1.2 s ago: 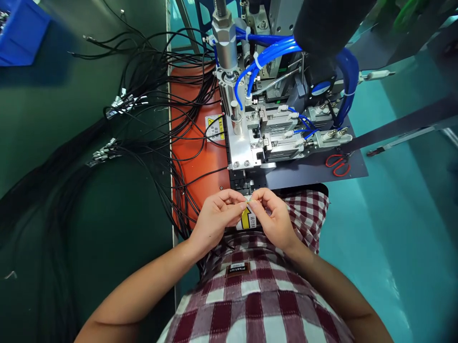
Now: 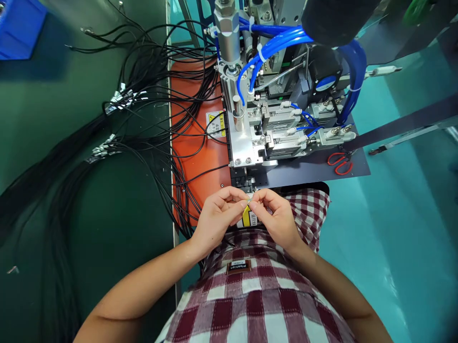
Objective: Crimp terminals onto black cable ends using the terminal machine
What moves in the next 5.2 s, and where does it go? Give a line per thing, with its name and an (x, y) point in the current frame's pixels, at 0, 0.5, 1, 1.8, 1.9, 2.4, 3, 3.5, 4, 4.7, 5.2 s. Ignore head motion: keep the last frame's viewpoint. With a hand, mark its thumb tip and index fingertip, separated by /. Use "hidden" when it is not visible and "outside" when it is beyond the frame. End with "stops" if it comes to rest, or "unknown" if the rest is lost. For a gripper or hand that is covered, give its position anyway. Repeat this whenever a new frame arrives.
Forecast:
black cable with stripped end: (247, 200) (246, 201) (247, 201) (248, 203) (248, 203) (248, 204) (249, 207) (250, 215) stops
left hand: (249, 199)/(248, 200) (247, 198)/(244, 201) (249, 197)/(249, 201) (251, 201)/(246, 204) (250, 202)/(246, 205) (250, 202)/(247, 205) (251, 208)/(248, 208) (253, 219)/(251, 218) (251, 216)/(248, 216) stops
right hand: (250, 202)/(252, 208) (250, 203)/(252, 208) (252, 201)/(253, 207) (255, 197)/(257, 203) (253, 197)/(256, 203) (253, 201)/(255, 207) (253, 202)/(256, 211) (256, 206)/(257, 213) stops

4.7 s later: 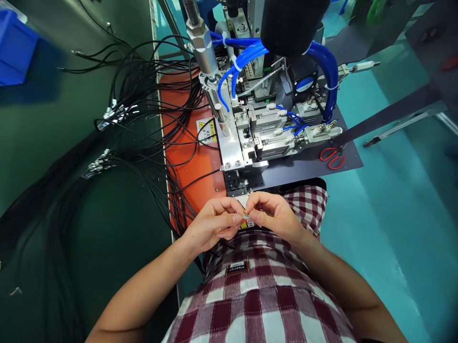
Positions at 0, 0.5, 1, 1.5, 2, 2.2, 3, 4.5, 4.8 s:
black cable with stripped end: (243, 215) (242, 214) (242, 207) (241, 207) (240, 203) (240, 201) (243, 184) stops
left hand: (244, 218)/(242, 219) (242, 216)/(241, 217) (245, 224)/(243, 222) (245, 208)/(238, 212) (243, 205)/(242, 206) (244, 203)/(242, 203) (235, 190)/(242, 187) (237, 190)/(242, 181) (237, 190)/(242, 182)
right hand: (247, 213)/(248, 215) (247, 211)/(250, 216) (247, 212)/(251, 218) (249, 202)/(249, 206) (245, 199)/(250, 206) (244, 199)/(249, 205) (251, 181)/(255, 187) stops

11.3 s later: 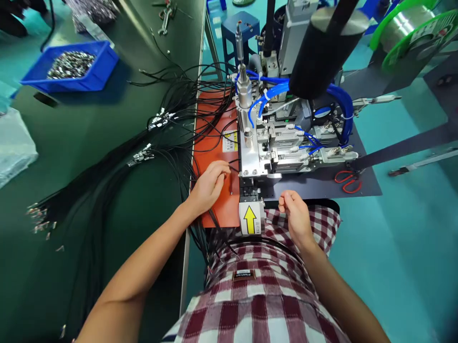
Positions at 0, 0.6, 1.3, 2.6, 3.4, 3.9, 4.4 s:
black cable with stripped end: hidden (210, 200) (248, 202) (248, 200) (249, 199) (250, 203) (249, 205)
left hand: (221, 176)/(230, 175) (205, 202)/(210, 200) (253, 209)/(258, 199) (250, 205)/(253, 193) (248, 205)/(249, 194) (252, 208)/(253, 200) (249, 206)/(250, 199)
right hand: (285, 192)/(283, 197) (260, 205)/(260, 196) (259, 203)/(258, 202) (262, 209)/(257, 198) (258, 202)/(256, 203) (255, 202)/(256, 206) (251, 206)/(252, 210)

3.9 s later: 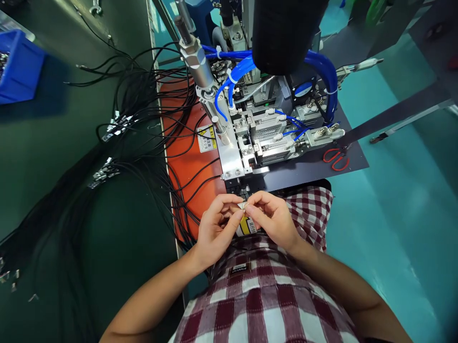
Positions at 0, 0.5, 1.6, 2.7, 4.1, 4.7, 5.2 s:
black cable with stripped end: (240, 208) (238, 210) (236, 200) (239, 211) (238, 209) (236, 210) (236, 221)
left hand: (242, 213)/(243, 203) (238, 212)/(239, 204) (238, 199)/(238, 205) (242, 212)/(238, 216) (241, 207)/(237, 212) (238, 209)/(234, 210) (238, 222)/(234, 221)
right hand: (244, 206)/(247, 210) (241, 212)/(243, 215) (249, 200)/(246, 197) (242, 207)/(247, 211) (246, 207)/(248, 208) (239, 209)/(245, 212) (239, 218)/(242, 219)

